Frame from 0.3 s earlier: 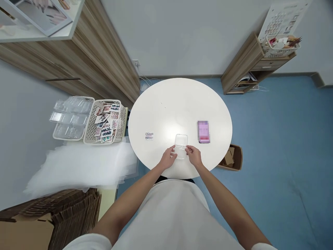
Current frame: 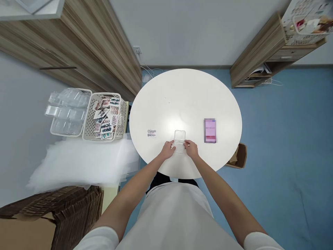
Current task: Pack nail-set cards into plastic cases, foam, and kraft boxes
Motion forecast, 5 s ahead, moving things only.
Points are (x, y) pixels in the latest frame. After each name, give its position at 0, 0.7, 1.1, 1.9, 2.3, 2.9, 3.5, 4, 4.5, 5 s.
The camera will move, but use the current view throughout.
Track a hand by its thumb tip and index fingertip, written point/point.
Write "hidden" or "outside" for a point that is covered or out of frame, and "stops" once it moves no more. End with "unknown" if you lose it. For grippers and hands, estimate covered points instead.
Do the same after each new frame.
card of purple press-on nails: (151, 133) (151, 133) (151, 133) (152, 134) (151, 135) (170, 149) (177, 146) stops
left hand: (175, 147)/(175, 142) (172, 148)/(172, 143) (158, 142)/(156, 138) (145, 134)/(146, 132) (145, 135)/(146, 133) (164, 149)/(166, 145) (174, 146)/(175, 149) (172, 146)/(172, 148) (173, 149)/(175, 147) (172, 149)/(173, 144)
right hand: (185, 144)/(184, 141) (184, 148)/(184, 142) (175, 144)/(174, 139) (154, 138)/(157, 132) (154, 135)/(153, 134) (174, 151)/(175, 148) (181, 150)/(181, 144) (183, 151)/(185, 144) (182, 149)/(183, 142) (183, 147)/(184, 139)

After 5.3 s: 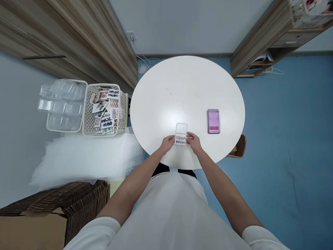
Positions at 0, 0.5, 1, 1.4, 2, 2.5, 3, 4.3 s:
clear hinged plastic case: (181, 134) (183, 140) (185, 142) (184, 144) (186, 148) (189, 144) (190, 144) (153, 135)
card of purple press-on nails: (181, 140) (182, 147) (185, 149) (183, 152) (186, 149) (189, 144) (190, 145) (153, 135)
left hand: (175, 140)/(176, 137) (177, 146)/(175, 144) (178, 150)/(179, 145) (176, 149)/(178, 145) (178, 147)/(180, 144) (184, 153)/(181, 146) (184, 151)/(183, 146) (151, 143)/(147, 135)
right hand: (187, 139)/(187, 133) (190, 147)/(191, 138) (197, 137)/(195, 130) (198, 142)/(195, 133) (198, 153)/(195, 147) (198, 152)/(199, 141) (197, 152)/(199, 142) (158, 142)/(159, 133)

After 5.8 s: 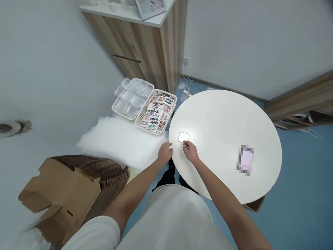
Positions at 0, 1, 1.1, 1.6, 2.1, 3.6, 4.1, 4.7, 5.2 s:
clear hinged plastic case: (184, 138) (184, 138) (184, 138) (184, 138) (184, 138) (184, 138) (183, 137) (190, 140) (210, 161)
card of purple press-on nails: (184, 138) (184, 138) (184, 138) (184, 138) (184, 138) (184, 138) (183, 137) (190, 140) (210, 161)
white foam sheet: hidden (127, 143) (126, 144) (149, 141) (202, 140) (209, 151) stops
left hand: (171, 148)/(173, 144) (134, 155)/(137, 156) (132, 158)/(135, 157) (146, 170)/(151, 158) (187, 166)/(202, 159) (199, 167)/(201, 154) (179, 137)/(176, 134) (180, 133)/(186, 137) (207, 156)/(207, 160)
right hand: (184, 147)/(183, 141) (143, 154)/(136, 150) (143, 149)/(136, 149) (157, 159)/(151, 157) (217, 179)/(210, 168) (219, 181)/(215, 173) (198, 149)/(197, 143) (196, 152)/(195, 141) (220, 179)/(217, 168)

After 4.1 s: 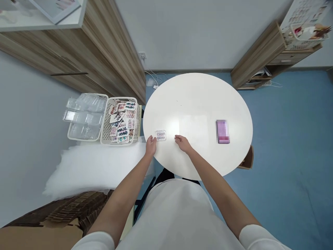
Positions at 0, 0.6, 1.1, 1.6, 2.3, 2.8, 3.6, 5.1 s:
clear hinged plastic case: (161, 135) (168, 135) (193, 147) (196, 153) (195, 153) (195, 153) (195, 154) (193, 157)
card of purple press-on nails: (161, 135) (168, 135) (193, 147) (196, 153) (195, 153) (195, 153) (195, 154) (193, 157)
left hand: (155, 138)/(152, 136) (154, 133)/(163, 134) (186, 145)/(189, 147) (195, 154)/(196, 157) (194, 169)/(196, 156) (196, 160)/(195, 155) stops
right hand: (176, 141)/(175, 136) (175, 145)/(172, 134) (205, 160)/(199, 152) (207, 165)/(201, 158) (202, 164)/(199, 166) (201, 159)/(198, 159) (212, 158)/(209, 156) (198, 165)/(194, 160)

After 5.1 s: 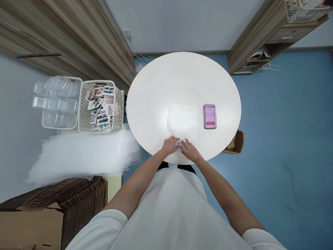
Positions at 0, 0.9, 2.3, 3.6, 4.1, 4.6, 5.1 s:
left hand: (179, 146)/(180, 140) (179, 139)/(181, 131) (176, 148)/(179, 138) (178, 145)/(181, 135) (176, 148)/(182, 137) (177, 148)/(182, 137) (170, 140)/(163, 137)
right hand: (183, 151)/(180, 146) (185, 134)/(184, 135) (183, 149)/(180, 142) (187, 132)/(187, 127) (190, 139)/(198, 139) (183, 136)/(183, 133) (183, 137)/(179, 134)

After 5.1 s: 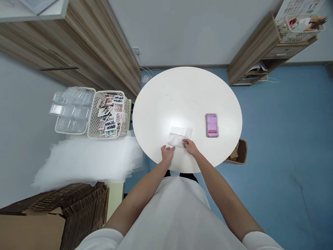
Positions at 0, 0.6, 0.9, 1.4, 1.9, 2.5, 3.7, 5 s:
left hand: (173, 147)/(166, 145) (181, 148)/(183, 140) (182, 154)/(185, 142) (183, 153)/(186, 142) (185, 157)/(185, 143) (180, 154)/(184, 144) (176, 154)/(181, 146) (176, 140)/(172, 136)
right hand: (186, 145)/(182, 142) (185, 145)/(182, 143) (186, 143)/(182, 144) (187, 142)/(189, 137) (186, 137)/(190, 137) (188, 152)/(185, 142) (185, 155)/(180, 146) (185, 141)/(186, 137)

